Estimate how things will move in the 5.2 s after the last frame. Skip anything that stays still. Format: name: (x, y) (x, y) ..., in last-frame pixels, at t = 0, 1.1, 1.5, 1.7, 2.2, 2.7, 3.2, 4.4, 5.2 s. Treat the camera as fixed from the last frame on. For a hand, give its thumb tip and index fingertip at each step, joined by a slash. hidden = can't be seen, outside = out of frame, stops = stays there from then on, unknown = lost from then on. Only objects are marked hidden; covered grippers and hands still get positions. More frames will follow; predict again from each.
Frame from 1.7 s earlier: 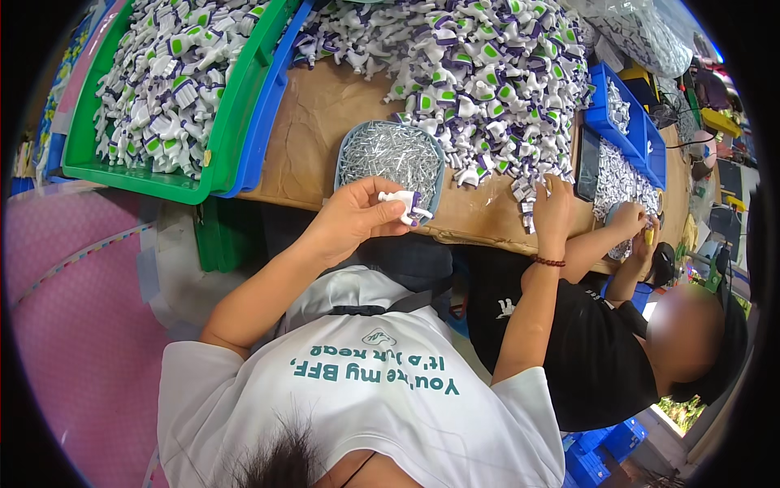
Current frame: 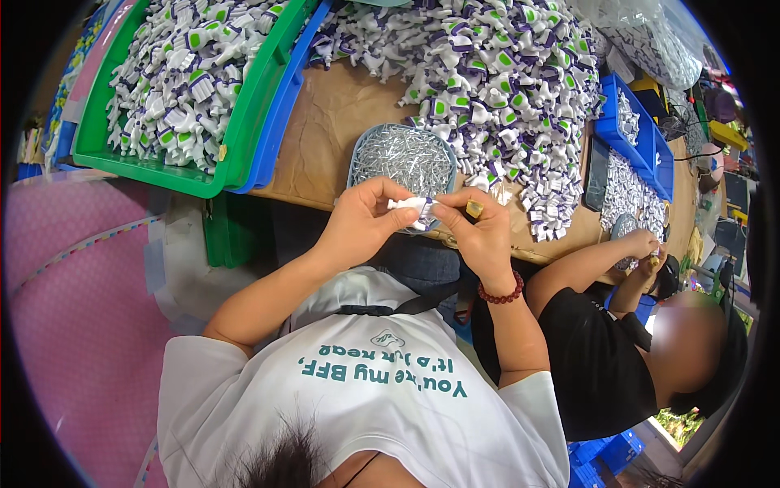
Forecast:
yellow-handled hand tool: (474, 210) (415, 239) (407, 246) (402, 249) (438, 199) (448, 209) (454, 203) (477, 196) (459, 212)
white and purple toy torso: (411, 209) (403, 221) (400, 237) (395, 241) (322, 84) hidden hidden hidden hidden
white and purple toy torso: hidden hidden hidden hidden hidden hidden hidden (398, 150) (402, 197)
left hand: (413, 212)/(412, 203) (401, 197)/(413, 228) (400, 220)/(403, 248) (397, 231)/(397, 249) (286, 75)/(332, 79) (349, 80)/(351, 67) (408, 102)/(410, 79) (401, 156)/(409, 144) (409, 206)/(411, 190)
right hand: (438, 210)/(440, 204) (412, 251)/(410, 204) (403, 256)/(399, 214) (400, 259)/(393, 222) (427, 211)/(419, 184) (441, 216)/(435, 200) (448, 213)/(447, 199) (449, 190)/(445, 184) (421, 209)/(428, 202)

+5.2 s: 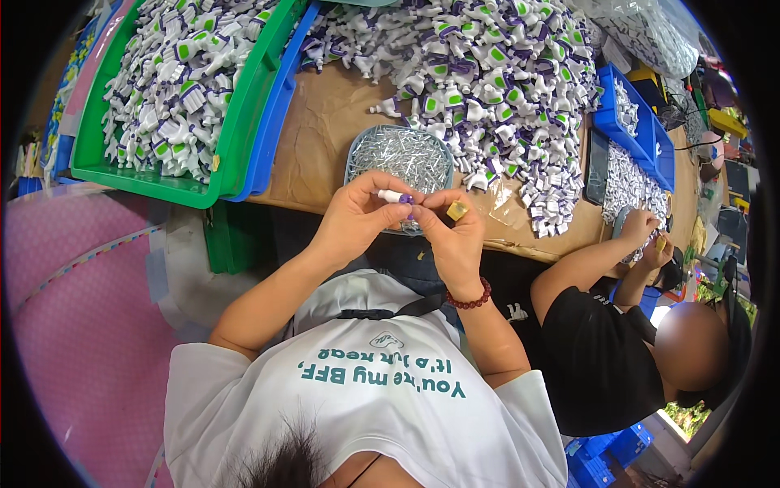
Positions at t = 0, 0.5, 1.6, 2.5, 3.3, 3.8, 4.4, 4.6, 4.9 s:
yellow-handled hand tool: (456, 212) (470, 166) (476, 212) (461, 235) (448, 248) (437, 247) (529, 202) (534, 204) (495, 213)
white and purple toy torso: (397, 199) (392, 193) (410, 204) (409, 210) (411, 218) (417, 218) (415, 212) stops
small ribbed white toy piece: hidden hidden hidden hidden hidden hidden hidden (503, 184) (448, 194)
left hand: (405, 208)/(406, 192) (392, 195)/(402, 181) (407, 204)/(409, 195) (403, 206)/(409, 202) (413, 237)/(420, 221) (410, 221)/(419, 208) (413, 212)/(420, 203) (413, 207)/(424, 201) (410, 205)/(420, 200)
right hand: (417, 211)/(424, 204) (474, 172)/(477, 166) (438, 210)/(435, 195) (439, 222)/(436, 215) (445, 236)/(431, 215) (438, 234)/(429, 215) (523, 199)/(529, 193) (502, 192)/(506, 182) (452, 203)/(454, 187)

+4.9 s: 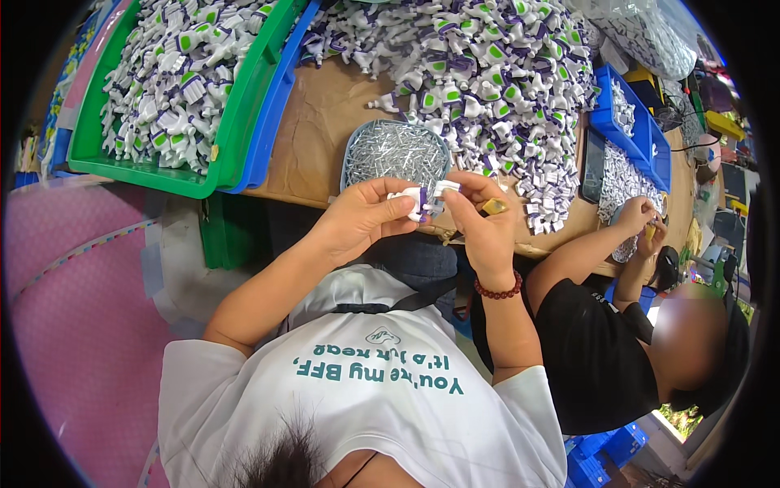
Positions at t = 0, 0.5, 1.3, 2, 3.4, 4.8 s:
yellow-handled hand tool: (492, 207) (483, 216) (460, 217) (413, 239) (488, 182) (447, 183)
white and purple toy torso: (411, 201) (413, 206) (409, 218) (407, 218) hidden hidden
small ribbed white toy piece: (446, 188) (431, 204) (418, 218) hidden hidden hidden
left hand: (408, 198)/(418, 194) (406, 200)/(415, 195) (411, 221)/(412, 224) (403, 200)/(412, 230) (415, 156)/(426, 141) (392, 191)/(399, 180)
right hand: (450, 197)/(451, 181) (442, 209)/(441, 197) (436, 211)/(437, 179) (409, 253)/(408, 197) (479, 184)/(490, 176) (431, 183)/(434, 178)

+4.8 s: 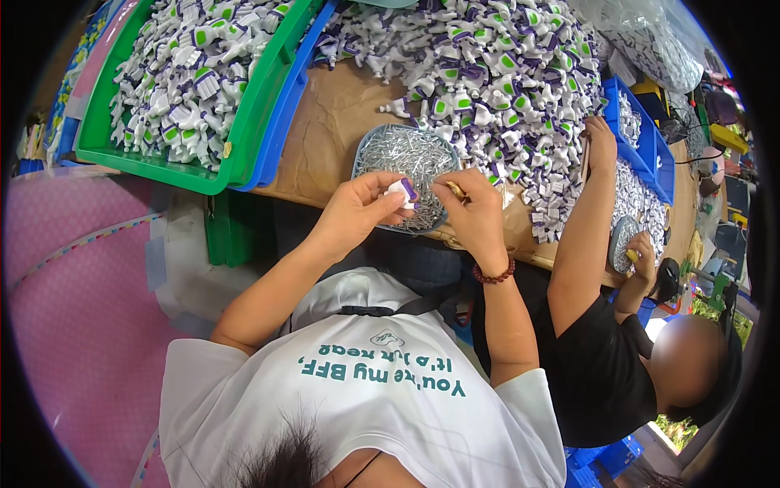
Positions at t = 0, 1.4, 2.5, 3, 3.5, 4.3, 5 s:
yellow-handled hand tool: (456, 190) (457, 211) (506, 193) (473, 209) (463, 217) (447, 230) (445, 243)
white and purple toy torso: (401, 194) (409, 192) (419, 201) (419, 198) (416, 204) (420, 211) (423, 218)
left hand: (402, 196)/(409, 185) (411, 199)/(418, 185) (420, 203)/(424, 193) (415, 197)/(422, 192) (411, 202)/(418, 196) (419, 235)/(433, 216) (413, 213)/(422, 204)
right hand: (440, 190)/(443, 184) (425, 207)/(434, 190) (476, 184)/(477, 172) (444, 208)/(442, 199) (445, 215)/(443, 207) (444, 231)/(436, 214) (449, 233)/(442, 217)

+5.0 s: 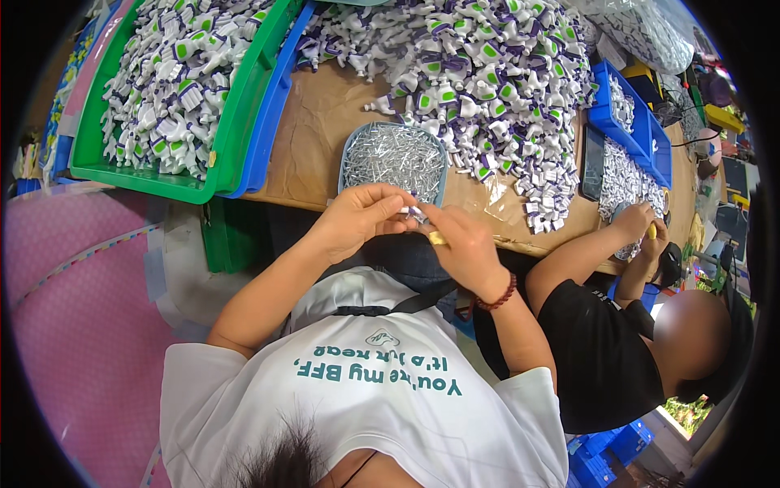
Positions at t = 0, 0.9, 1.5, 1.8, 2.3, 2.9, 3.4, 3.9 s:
yellow-handled hand tool: (436, 238) (475, 200) (468, 208) (458, 209) (440, 196) (404, 246) (402, 216) (439, 181)
white and purple toy torso: (412, 213) (406, 199) (408, 205) (405, 211) (404, 213) (396, 231) (375, 205) hidden
small ribbed white toy piece: hidden (435, 184) (425, 206) (420, 213) hidden hidden hidden hidden
left hand: (401, 210)/(410, 200) (403, 196)/(414, 191) (402, 199)/(409, 194) (412, 218)/(413, 205) (404, 220)/(408, 224) (395, 214)/(400, 240) (352, 173)/(373, 203) (374, 89)/(369, 77)
right hand: (440, 227)/(431, 211) (442, 195)/(438, 175) (435, 208)/(430, 196) (433, 209)/(427, 203) (431, 209)/(425, 173) (401, 259)/(395, 205) (396, 232)/(389, 196) (439, 186)/(438, 177)

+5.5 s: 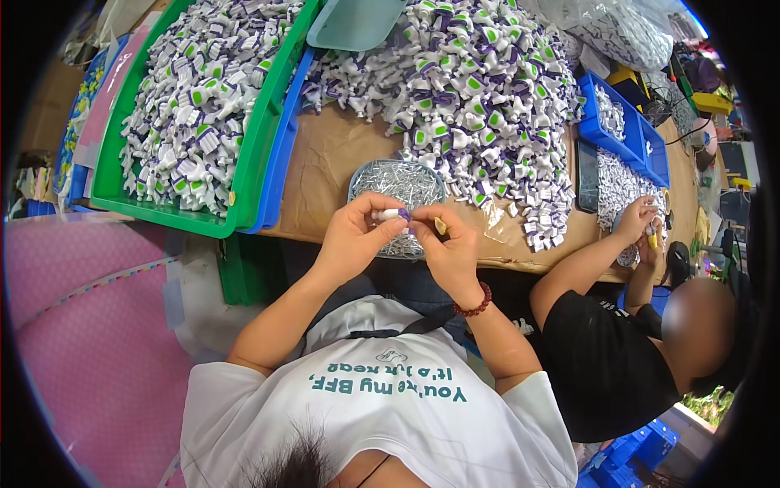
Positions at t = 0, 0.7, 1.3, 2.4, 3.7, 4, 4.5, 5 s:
yellow-handled hand tool: (440, 227) (460, 204) (464, 225) (457, 245) (514, 209) (512, 213) (473, 227) (472, 231)
white and purple toy torso: (394, 216) (395, 220) (407, 226) stops
small ribbed white toy piece: hidden hidden hidden hidden hidden (496, 200) (432, 220) (429, 225)
left hand: (401, 222)/(401, 208) (398, 221)/(404, 211) (401, 225)/(407, 221) (406, 232)/(411, 220) (414, 237)/(421, 222) (410, 230)/(420, 222) (405, 231)/(414, 224) (403, 230)/(411, 223)
right hand: (416, 225)/(415, 216) (469, 207)/(467, 198) (431, 230)/(429, 222) (435, 241)/(429, 231) (513, 213)/(518, 207) (500, 210)/(501, 203) (438, 226)/(437, 216) (437, 232)/(436, 223)

